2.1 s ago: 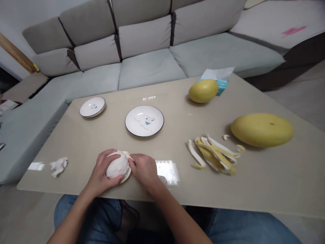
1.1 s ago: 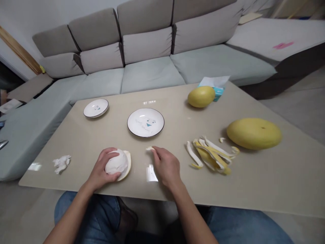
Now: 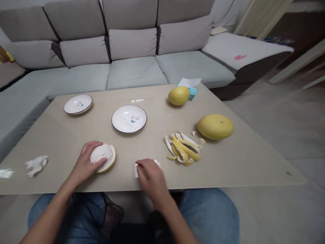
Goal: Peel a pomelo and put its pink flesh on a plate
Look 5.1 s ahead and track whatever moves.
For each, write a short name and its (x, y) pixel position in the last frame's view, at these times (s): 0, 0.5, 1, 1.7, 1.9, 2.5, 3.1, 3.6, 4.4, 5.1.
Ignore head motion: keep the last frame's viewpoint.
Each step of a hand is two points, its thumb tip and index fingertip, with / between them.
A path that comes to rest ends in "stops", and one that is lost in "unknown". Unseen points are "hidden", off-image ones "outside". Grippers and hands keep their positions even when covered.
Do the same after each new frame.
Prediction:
partly peeled white pomelo: (103, 157) (104, 156) (107, 154) (108, 154) (108, 154) (108, 154) (107, 154) (108, 153) (110, 160) (111, 158)
left hand: (104, 155)/(102, 144) (95, 160)/(102, 143) (107, 156)/(105, 141) (108, 159)/(108, 143) (109, 160)/(109, 144) (110, 162)/(110, 143) (108, 161)/(109, 142) (108, 160)/(110, 142) (111, 159)/(115, 148) (112, 157)/(115, 146)
right hand: (141, 166)/(137, 163) (116, 167)/(113, 169) (117, 164)/(120, 156) (110, 163)/(119, 160) (112, 163)/(120, 160) (116, 161)/(121, 157) (118, 163)/(119, 160) (120, 159)/(119, 158) (118, 168)/(121, 158) (121, 164)/(120, 157)

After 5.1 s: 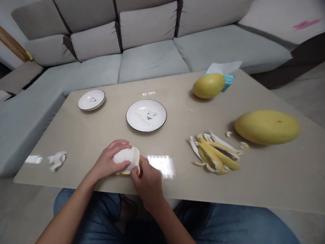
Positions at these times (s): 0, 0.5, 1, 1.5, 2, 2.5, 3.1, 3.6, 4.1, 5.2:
partly peeled white pomelo: (127, 161) (127, 160) (126, 160) (126, 159) (128, 164) (126, 163) (126, 160) (125, 161) (123, 163) (120, 163)
wide yellow peel strip: hidden hidden hidden hidden hidden hidden (139, 160) (139, 158) (137, 155) (134, 151)
left hand: (128, 160)/(131, 148) (128, 162)/(132, 149) (128, 162)/(131, 149) (128, 161)/(131, 148) (128, 168)/(132, 155) (124, 167)/(126, 151) (127, 163)/(128, 150) (126, 165)/(127, 151) (125, 168)/(127, 154) (122, 169)/(122, 153)
right hand: (138, 168)/(136, 159) (141, 167)/(137, 157) (137, 166)/(136, 156) (142, 161)/(138, 155) (143, 166)/(139, 156) (143, 164)/(139, 165) (141, 164)/(136, 160) (141, 160)/(135, 154) (138, 157)/(134, 153) (134, 151)/(134, 152)

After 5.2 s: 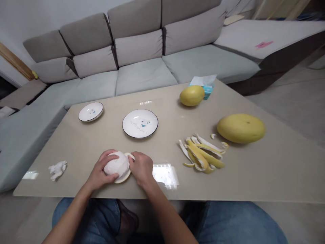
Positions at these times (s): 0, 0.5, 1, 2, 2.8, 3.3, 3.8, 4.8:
partly peeled white pomelo: (118, 167) (119, 168) (118, 169) (118, 168) (120, 164) (123, 162) stops
wide yellow peel strip: (131, 157) (128, 155) (128, 155) (193, 146) (196, 152) stops
left hand: (119, 173)/(119, 158) (119, 179)/(119, 162) (117, 180)/(118, 163) (116, 177)/(116, 161) (119, 169)/(118, 153) (122, 160)/(120, 149) (125, 162)/(124, 150) (126, 166)/(126, 152)
right hand: (130, 156)/(130, 157) (129, 156)/(127, 157) (130, 157)/(128, 156) (196, 148)/(187, 134) (137, 185)/(135, 175) (127, 174)/(131, 175) (128, 171)/(135, 173) (127, 173)/(137, 166)

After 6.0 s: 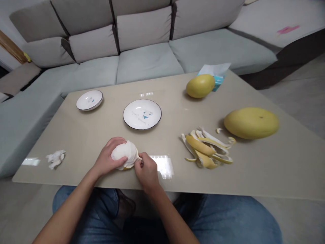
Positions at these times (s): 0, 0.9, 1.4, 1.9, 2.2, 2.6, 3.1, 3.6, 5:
partly peeled white pomelo: (124, 155) (124, 155) (123, 154) (122, 156) (118, 159) (120, 157) stops
long peel strip with white pith: hidden (142, 159) (141, 159) (138, 153) (129, 160) (130, 152) (135, 159) (137, 155) (139, 166)
left hand: (126, 157)/(127, 143) (125, 158)/(126, 144) (123, 157)/(123, 144) (121, 160)/(121, 144) (122, 161)/(119, 147) (123, 158)/(122, 146) (125, 157)/(125, 145) stops
right hand: (141, 161)/(136, 157) (139, 158)/(134, 154) (138, 157)/(131, 151) (137, 155)/(134, 158) (130, 168)/(129, 159) (133, 162)/(130, 152) (135, 160)/(130, 153) (136, 155)/(129, 153) (131, 149)/(129, 153)

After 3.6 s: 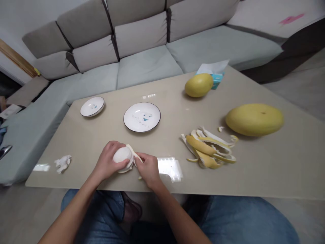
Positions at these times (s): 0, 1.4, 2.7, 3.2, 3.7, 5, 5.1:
partly peeled white pomelo: (123, 159) (122, 159) (119, 160) (120, 159) (120, 158) (125, 154) (125, 153)
long peel strip with white pith: (136, 157) (138, 169) (166, 146) (203, 137) (209, 143) (209, 148) (209, 148)
left hand: (125, 159)/(125, 147) (123, 163)/(125, 150) (120, 167)/(122, 152) (121, 163)/(122, 149) (121, 159)/(121, 147) (126, 156)/(128, 142) (125, 155)/(127, 141)
right hand: (136, 157)/(130, 156) (132, 152)/(130, 156) (159, 137)/(152, 139) (205, 141)/(191, 128) (202, 138)/(195, 136) (126, 164)/(134, 165) (127, 165)/(135, 165)

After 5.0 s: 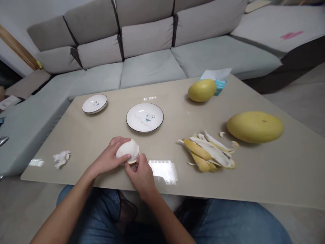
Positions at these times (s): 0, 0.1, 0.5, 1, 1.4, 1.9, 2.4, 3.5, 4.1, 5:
left hand: (129, 155)/(131, 140) (128, 153)/(130, 139) (129, 153)/(130, 139) (129, 150)/(130, 137) (128, 148)/(128, 136) (128, 148)/(128, 136) (128, 149)/(128, 137) (127, 148)/(129, 136) (129, 153)/(129, 139) (127, 154)/(128, 140)
right hand: (128, 163)/(136, 164) (129, 163)/(136, 163) (127, 160)/(138, 160) (128, 161)/(137, 158) (150, 155)/(138, 155) (149, 156)/(137, 155) (137, 163)/(134, 156) (128, 165)/(135, 164) (132, 161)/(132, 151) (137, 158)/(133, 156)

